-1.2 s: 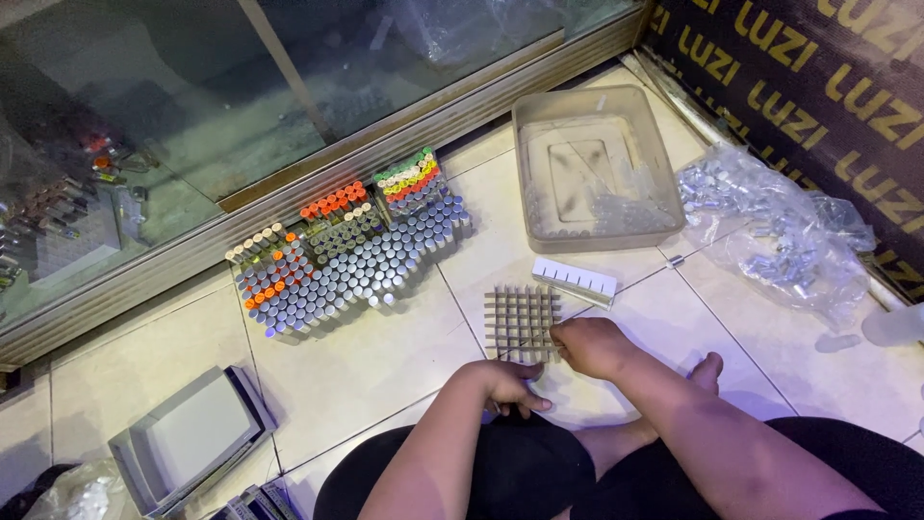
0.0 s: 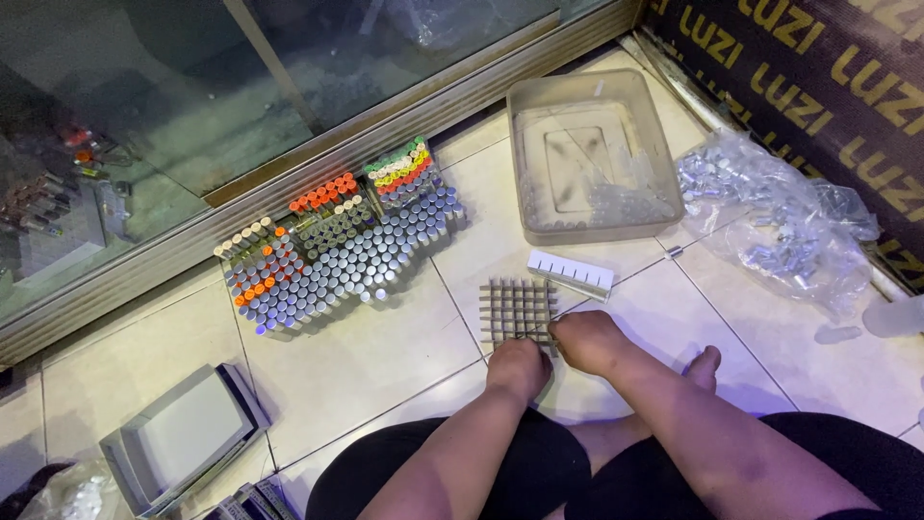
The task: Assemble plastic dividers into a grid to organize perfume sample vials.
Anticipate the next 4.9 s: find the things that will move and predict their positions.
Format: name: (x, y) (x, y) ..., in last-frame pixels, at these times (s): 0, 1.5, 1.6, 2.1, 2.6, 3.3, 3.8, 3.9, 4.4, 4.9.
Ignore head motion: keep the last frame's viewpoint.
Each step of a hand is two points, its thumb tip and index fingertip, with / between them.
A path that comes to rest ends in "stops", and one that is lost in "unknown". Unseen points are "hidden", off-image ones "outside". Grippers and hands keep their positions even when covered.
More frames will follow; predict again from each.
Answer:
left hand: (542, 361)/(532, 368) (518, 347)/(516, 352) (492, 333)/(484, 332) (488, 337)/(474, 337) (489, 337)/(476, 337) (495, 350)/(478, 352) (493, 347)/(479, 348) (493, 346)/(479, 347) (491, 349)/(480, 350) (491, 350)/(474, 344)

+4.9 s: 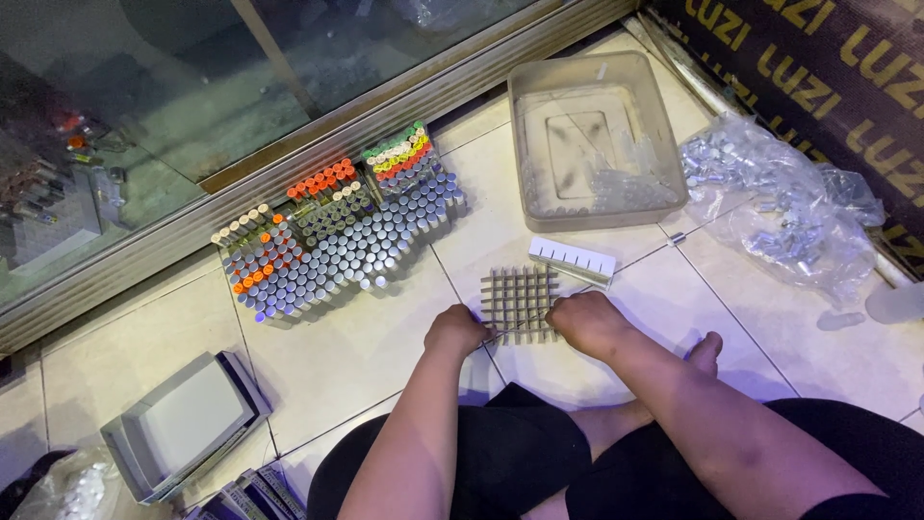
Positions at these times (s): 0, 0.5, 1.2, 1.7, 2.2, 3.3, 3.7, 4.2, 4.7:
gray collapsible divider grid: (518, 305) (520, 304) (521, 305) (521, 306) (525, 307) (524, 313) (526, 320) (517, 328) (508, 294)
left hand: (491, 337)/(474, 331) (478, 330)/(466, 312) (493, 329)/(495, 326) (498, 329)/(488, 323) (497, 348)/(471, 345) (494, 348)/(487, 345) (514, 336)/(509, 330) (514, 330)/(506, 326) (514, 314)/(511, 313)
right hand: (569, 322)/(568, 331) (567, 322)/(563, 329) (564, 327)/(562, 330) (557, 325)/(561, 324) (571, 306)/(562, 277) (565, 307)/(556, 292) (556, 315)/(538, 309) (538, 339)/(521, 328) (522, 339)/(524, 300)

